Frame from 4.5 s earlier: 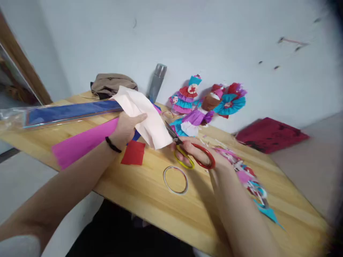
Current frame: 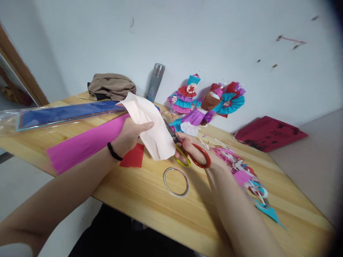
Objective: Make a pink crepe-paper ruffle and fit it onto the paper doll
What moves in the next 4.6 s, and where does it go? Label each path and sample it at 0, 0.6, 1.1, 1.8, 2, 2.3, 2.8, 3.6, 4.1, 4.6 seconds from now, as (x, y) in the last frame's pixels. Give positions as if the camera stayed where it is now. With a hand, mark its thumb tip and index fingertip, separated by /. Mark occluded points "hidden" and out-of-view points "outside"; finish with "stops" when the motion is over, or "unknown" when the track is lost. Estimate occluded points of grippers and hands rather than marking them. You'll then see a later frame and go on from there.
wide pale pink crepe-paper sheet: (150, 124) (151, 124) (153, 126) (154, 127) (155, 128) (156, 128) (156, 129) (157, 131) (158, 131) (159, 134)
left hand: (156, 123)/(153, 114) (158, 125)/(155, 118) (160, 126)/(157, 119) (160, 127)/(156, 119) (162, 130)/(158, 123) (163, 131)/(161, 122) (163, 132)/(161, 124) (166, 135)/(163, 128) (169, 139)/(166, 130) unknown
right hand: (184, 142)/(175, 149) (186, 141)/(176, 150) (188, 138)/(173, 149) (187, 140)/(177, 152) (188, 138)/(176, 149) (188, 136)/(175, 147) (188, 137)/(176, 147) (189, 133)/(177, 144) (194, 131)/(176, 143) (195, 129)/(175, 143)

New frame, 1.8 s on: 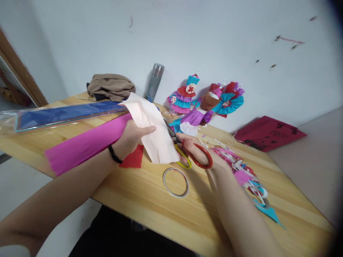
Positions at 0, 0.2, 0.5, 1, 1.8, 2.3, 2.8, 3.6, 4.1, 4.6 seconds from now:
wide pale pink crepe-paper sheet: (153, 127) (155, 128) (155, 129) (155, 130) (156, 132) (157, 131) (158, 134) (160, 140) (160, 146) (157, 147)
left hand: (159, 127)/(155, 119) (161, 130)/(158, 123) (162, 131)/(160, 122) (162, 132)/(160, 125) (165, 136)/(163, 128) (168, 139)/(165, 130) unknown
right hand: (186, 141)/(177, 152) (187, 138)/(175, 150) (187, 136)/(174, 147) (187, 138)/(175, 147) (188, 133)/(177, 145) (193, 132)/(175, 143) (194, 130)/(175, 143) (171, 148)/(175, 145) (172, 150)/(178, 150) (172, 154)/(177, 157)

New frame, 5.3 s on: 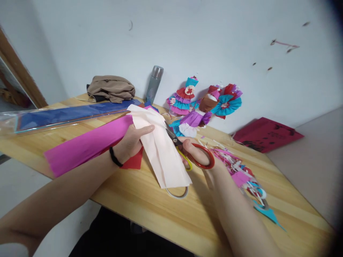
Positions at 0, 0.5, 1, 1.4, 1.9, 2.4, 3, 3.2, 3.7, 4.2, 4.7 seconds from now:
scissors with red and yellow handles: (184, 148) (183, 147) (183, 147) (184, 146) (184, 146) (182, 146) (182, 146) (183, 147) (187, 145) (206, 140) (216, 144)
wide pale pink crepe-paper sheet: (160, 148) (161, 148) (160, 149) (160, 150) (160, 150) (160, 150) (161, 150) (161, 151) (161, 150) (128, 124) (105, 125)
left hand: (159, 126)/(159, 119) (158, 127)/(157, 122) (159, 129)/(158, 123) (159, 129)/(159, 123) (159, 130)/(158, 123) (160, 132)/(160, 126) (162, 133)/(162, 126) (162, 133)/(162, 126) (163, 135)/(163, 127) (139, 102)/(147, 98) (118, 117)/(118, 111)
right hand: (185, 141)/(182, 159) (188, 141)/(179, 157) (190, 139)/(180, 157) (189, 138)/(176, 152) (189, 140)/(178, 156) (189, 139)/(176, 154) (189, 138)/(179, 155) (191, 140)/(177, 156) (192, 133)/(175, 146) (224, 123)/(190, 138) (240, 133)/(198, 142)

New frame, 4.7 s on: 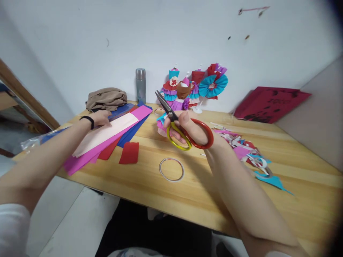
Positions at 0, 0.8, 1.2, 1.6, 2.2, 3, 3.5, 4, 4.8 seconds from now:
scissors with red and yellow handles: (180, 126) (200, 165) (199, 164) (193, 161) (196, 162) stops
narrow pale pink crepe-paper strip: hidden (104, 138) (118, 146) (112, 130) (143, 132) (182, 120) (181, 121) (163, 128) (164, 131)
left hand: (113, 124)/(113, 119) (126, 130)/(124, 131) (130, 139)/(129, 140) (120, 117)/(120, 118) (161, 113)/(157, 110) (177, 135)/(173, 136) (168, 133)/(167, 134) (168, 133)/(166, 133) (173, 127)/(172, 128)
right hand: (179, 112)/(166, 127) (202, 168)/(188, 157) (202, 165)/(188, 153) (184, 161)/(181, 155) (163, 131)/(163, 117) (209, 92)/(210, 96) (213, 98)/(217, 95) (193, 115)/(193, 112) (177, 122)/(178, 119)

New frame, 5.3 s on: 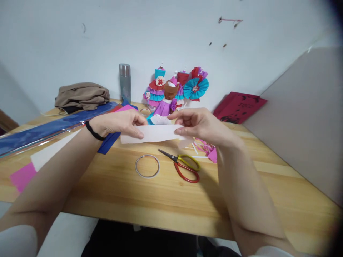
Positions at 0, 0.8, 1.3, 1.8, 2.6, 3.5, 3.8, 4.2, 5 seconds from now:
narrow pale pink crepe-paper strip: (158, 133) (172, 120) (236, 137) (205, 150) (174, 163) (171, 164) (170, 164) (170, 162) (171, 169)
thin roll of double-sided tape: (147, 166) (147, 166) (147, 166) (149, 163) (153, 147) (152, 144) (152, 144) (150, 140) (152, 143)
left hand: (145, 139)/(148, 135) (141, 135)/(145, 134) (141, 155)/(146, 157) (138, 166)/(138, 168) (144, 149)/(146, 148) (141, 148)/(142, 149) (142, 150)/(145, 151) (140, 146)/(141, 149) (143, 149)/(145, 149)
right hand: (174, 134)/(168, 122) (194, 124)/(189, 116) (254, 118)/(244, 112) unknown

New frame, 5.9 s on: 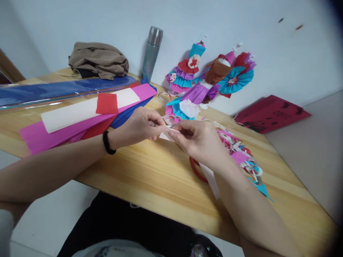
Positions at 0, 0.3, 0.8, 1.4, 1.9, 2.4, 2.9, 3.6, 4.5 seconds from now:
narrow pale pink crepe-paper strip: (208, 171) (208, 171) (207, 176) (197, 166) (198, 166) (195, 165) (193, 158) (183, 151) (183, 151)
thin roll of double-sided tape: (172, 128) (174, 127) (170, 124) (171, 119) (171, 124) (170, 126) (170, 121) (171, 123) (169, 125)
left hand: (167, 129)/(163, 133) (165, 127)/(163, 131) (163, 127)/(166, 130) (163, 124)/(165, 126) (166, 126)/(167, 129) (168, 127)/(165, 133) (166, 125)/(165, 128) (165, 127)/(166, 128) (163, 123)/(166, 123)
right hand: (169, 131)/(175, 141) (172, 132)/(176, 137) (168, 136)/(171, 143) (171, 142)/(172, 149) (173, 133)/(171, 135) (171, 135)/(164, 129) (172, 134)/(174, 132) (180, 129)/(170, 125) (175, 129)/(170, 132)

